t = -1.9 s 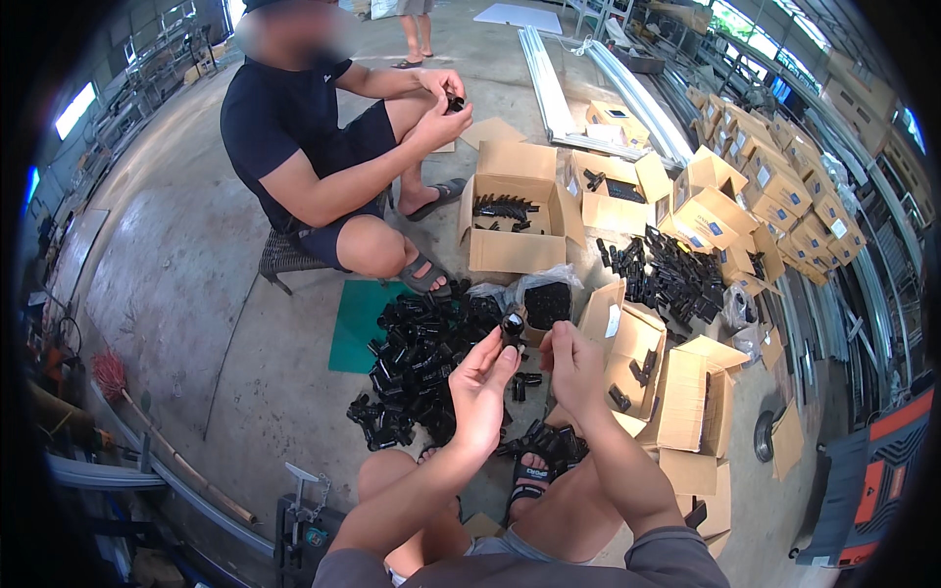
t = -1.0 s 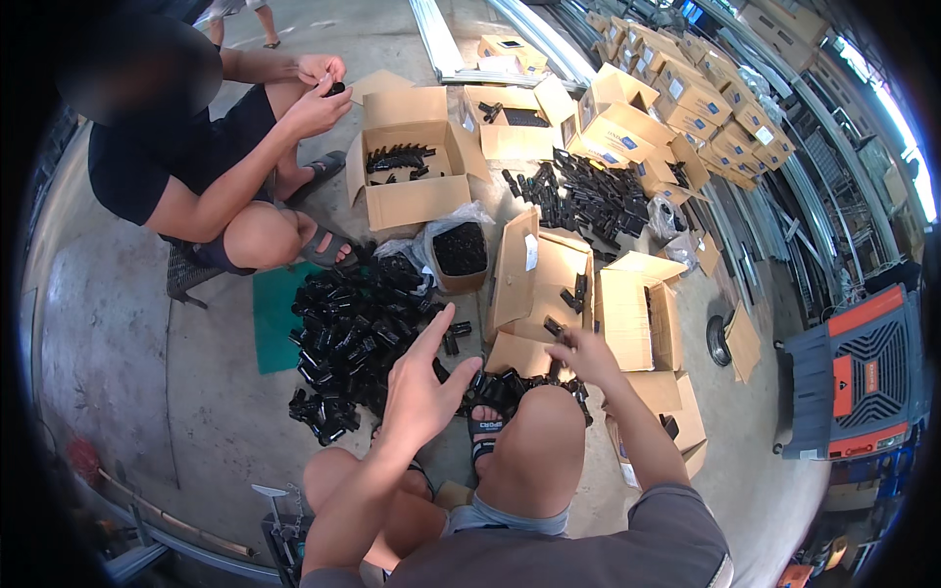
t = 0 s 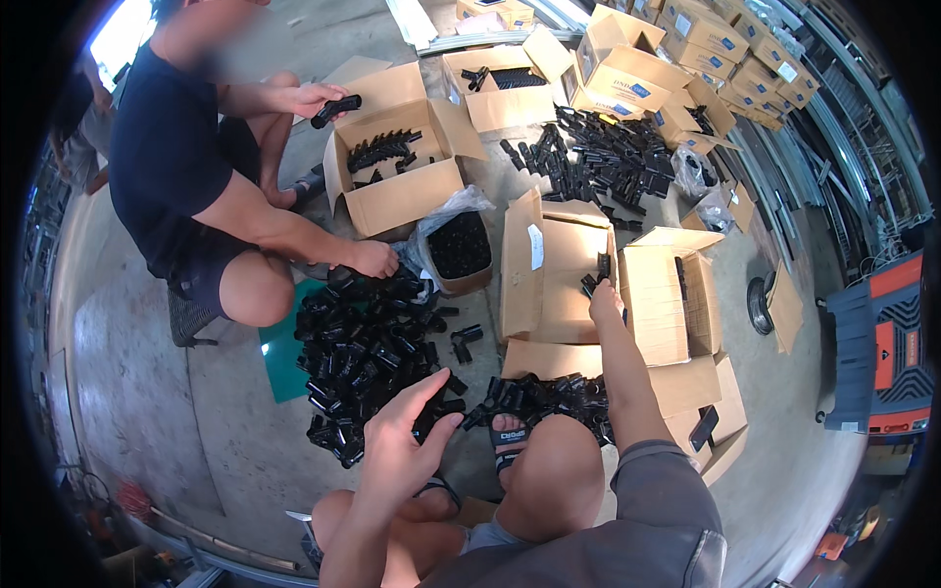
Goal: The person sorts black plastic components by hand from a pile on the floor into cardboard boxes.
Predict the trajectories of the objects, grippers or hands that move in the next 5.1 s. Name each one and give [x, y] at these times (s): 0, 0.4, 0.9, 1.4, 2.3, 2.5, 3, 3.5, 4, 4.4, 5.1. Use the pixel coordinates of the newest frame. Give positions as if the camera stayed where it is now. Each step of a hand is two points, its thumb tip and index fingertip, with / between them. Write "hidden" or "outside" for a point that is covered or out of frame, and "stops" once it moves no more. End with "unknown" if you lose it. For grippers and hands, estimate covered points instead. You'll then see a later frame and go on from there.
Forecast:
black T-shaped joint half: [603, 266] [606, 297] [482, 415] [398, 401] [391, 387] [379, 394] [408, 388] [388, 413] [384, 419] [378, 427] [369, 429]
black T-shaped joint half: [590, 285] [581, 295] [469, 409] [394, 395] [385, 384] [372, 388] [398, 391] [390, 412] [389, 417] [384, 424] [378, 425]
left hand: [452, 418]/[441, 374] [452, 412]/[445, 370] [446, 402]/[468, 381] [403, 397]/[408, 380] [440, 404]/[390, 358] [412, 405]/[387, 359] [437, 415]/[425, 358] [441, 434]/[384, 342] [429, 438]/[393, 359] [424, 441]/[397, 371] [423, 450]/[374, 362]
right hand: [595, 296]/[601, 288] [584, 311]/[593, 304] [485, 388]/[477, 371] [423, 359]/[413, 308] [409, 375]/[398, 340] [402, 369]/[390, 330] [423, 379]/[417, 330] [421, 405]/[412, 352] [423, 408]/[412, 357] [422, 413]/[410, 364] [420, 421]/[406, 367]

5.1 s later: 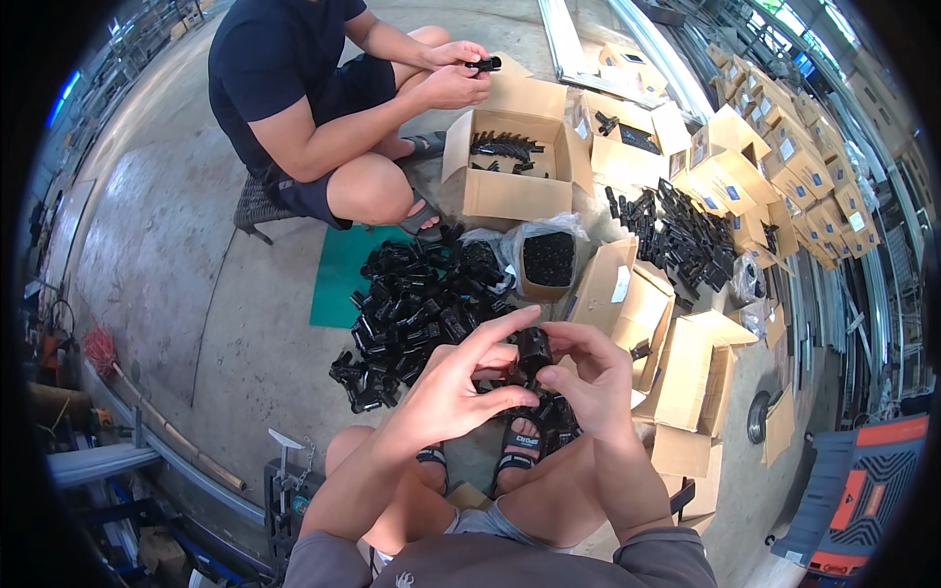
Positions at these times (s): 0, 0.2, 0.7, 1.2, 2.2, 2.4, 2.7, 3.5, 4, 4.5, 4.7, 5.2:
black T-shaped joint half: [535, 356] [541, 358] [539, 365] [523, 349] [471, 292] [474, 293] [489, 261] [509, 304] [538, 319] [533, 311] [530, 312] [500, 303]
black T-shaped joint half: [528, 359] [527, 360] [530, 368] [515, 350] [468, 296] [471, 299] [484, 267] [502, 307] [532, 321] [529, 313] [524, 314] [495, 304]
left hand: [532, 400]/[530, 309] [530, 403]/[532, 317] [537, 402]/[543, 331] [526, 385]/[517, 311] [484, 302]/[462, 272] [493, 301]/[474, 269] [497, 276]/[472, 238] [521, 344]/[494, 274] [542, 346]/[527, 284] [525, 344]/[511, 272] [523, 342]/[498, 276] [473, 310]/[501, 301]
right hand: [537, 375]/[546, 326] [543, 378]/[555, 326] [538, 384]/[552, 330] [542, 329]/[541, 298] [549, 269]/[554, 265] [558, 264]/[562, 258] [559, 225]/[562, 218] [534, 322]/[532, 307] [559, 312]/[553, 304] [538, 321]/[535, 320] [538, 309]/[532, 314] [521, 288]/[519, 270]

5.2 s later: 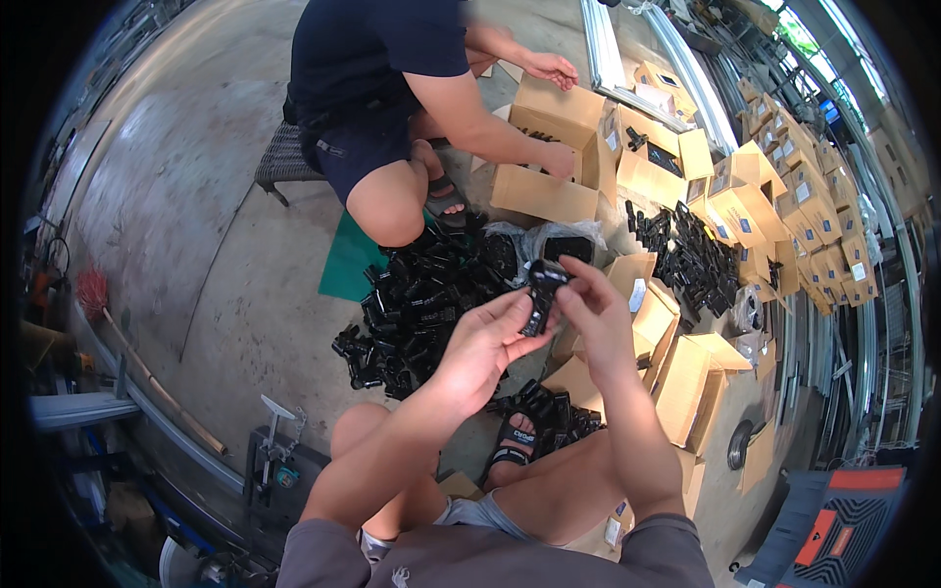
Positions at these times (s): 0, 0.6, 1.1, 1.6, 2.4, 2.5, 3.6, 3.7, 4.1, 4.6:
black T-shaped joint half: [543, 294] [454, 246] [446, 248] [469, 242] [551, 269] [555, 270] [550, 282] [547, 281] [554, 281] [561, 281]
black T-shaped joint half: [538, 294] [450, 246] [442, 248] [463, 242] [545, 268] [548, 269] [545, 280] [542, 278] [549, 278] [557, 278]
left hand: [520, 297]/[545, 292] [442, 259]/[457, 249] [435, 259]/[451, 249] [460, 257]/[469, 243] [542, 299]/[528, 263] [545, 302]/[531, 264] [535, 314]/[523, 278] [534, 313]/[520, 278] [521, 310]/[509, 278] [539, 313]/[525, 282]
right hand: [564, 283]/[562, 265] [516, 277]/[515, 275] [515, 276]/[515, 273] [514, 252]/[514, 239] [568, 298]/[569, 280] [570, 298]/[571, 283] [561, 316]/[569, 307] [558, 313]/[568, 303] [556, 313]/[565, 313] [581, 317]/[580, 315]

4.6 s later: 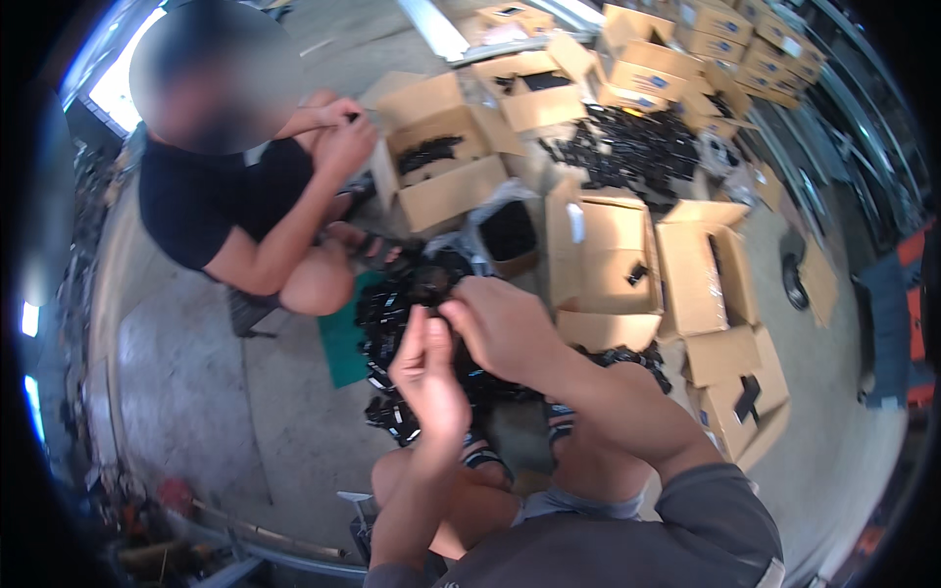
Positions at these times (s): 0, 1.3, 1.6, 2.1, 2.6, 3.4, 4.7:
black T-shaped joint half: [429, 288] [471, 296] [467, 296] [483, 291] [656, 355] hidden hidden
black T-shaped joint half: [423, 288] [465, 298] [461, 299] [477, 294] [651, 355] hidden hidden
left hand: [432, 325]/[417, 304] [478, 329]/[459, 303] [470, 327]/[454, 303] [486, 334]/[468, 301] [500, 359]/[497, 332] [455, 359]/[456, 358] [613, 370]/[614, 343]
right hand: [451, 310]/[461, 305] [473, 294]/[470, 271] [477, 295]/[480, 269] [488, 294]/[489, 264] [644, 356]/[655, 351] [730, 394]/[747, 404] [735, 382]/[737, 393]

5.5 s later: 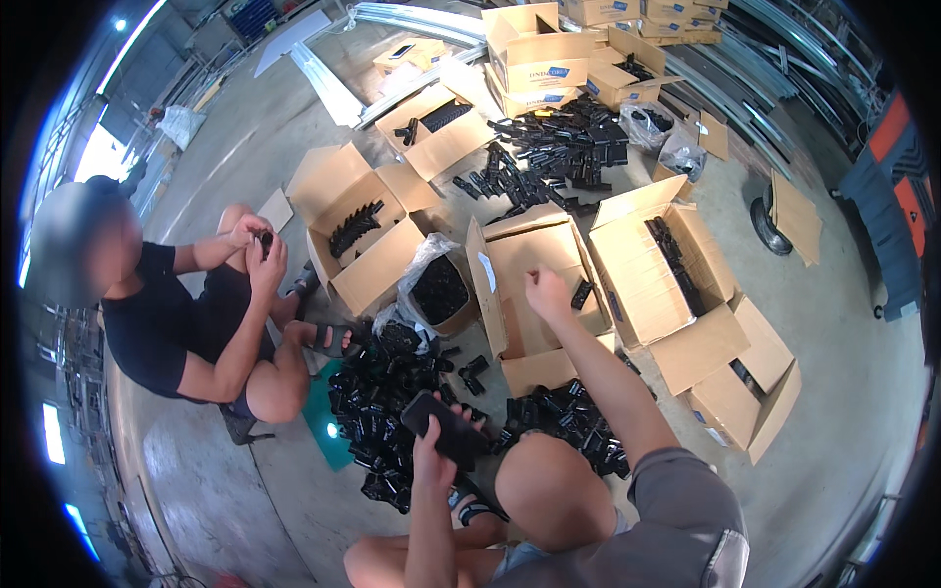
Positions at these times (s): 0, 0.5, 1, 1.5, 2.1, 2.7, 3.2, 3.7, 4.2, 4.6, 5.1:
black smartphone: [443, 429] [484, 428] [406, 478] outside outside outside outside outside outside [377, 526] [449, 521]
black joint half: [581, 294] [589, 298] [570, 318] [484, 225] hidden hidden hidden hidden hidden [582, 325] [582, 325]
left hand: [433, 415]/[438, 396] [497, 427]/[501, 415] [473, 442]/[477, 432] outside outside outside outside outside [377, 584]/[373, 573] [367, 516]/[370, 497] [389, 464]/[408, 430]
right hand: [530, 275]/[534, 278] [579, 312]/[584, 298] [566, 319]/[569, 302] [493, 227]/[496, 202] [388, 404]/[353, 395] [458, 337]/[445, 324] [443, 352]/[441, 345] [397, 397]/[411, 382] [388, 465]/[394, 461] [396, 519]/[402, 502] [590, 484]/[591, 459]

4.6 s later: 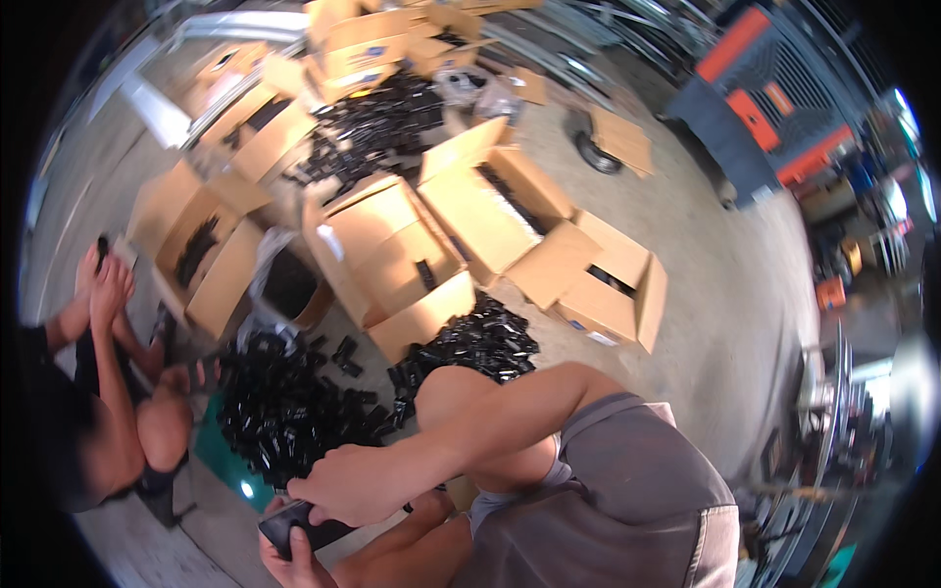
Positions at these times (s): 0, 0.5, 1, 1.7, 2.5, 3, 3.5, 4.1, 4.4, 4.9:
black smartphone: [306, 525] [322, 475] [258, 517] [260, 514] [256, 529] [258, 530] [263, 533] [263, 539] [262, 535] [265, 544]
row of nested black joint parts: hidden hidden hidden [590, 281] [590, 284] [606, 262] stops
left hand: [301, 533]/[294, 513] [291, 464]/[294, 425] [241, 492]/[247, 482] [243, 492]/[249, 482] [241, 507]/[251, 502] [242, 511]/[254, 507] [247, 514]/[257, 507] [243, 517]/[251, 512] stops
right hand: [328, 522]/[326, 504] [488, 399]/[476, 373] [599, 285]/[609, 278] [579, 321]/[583, 327] [548, 307]/[560, 270] [580, 271]/[584, 249] [550, 301]/[561, 256] [553, 308]/[564, 265] [551, 304]/[568, 258] [546, 296]/[576, 265]

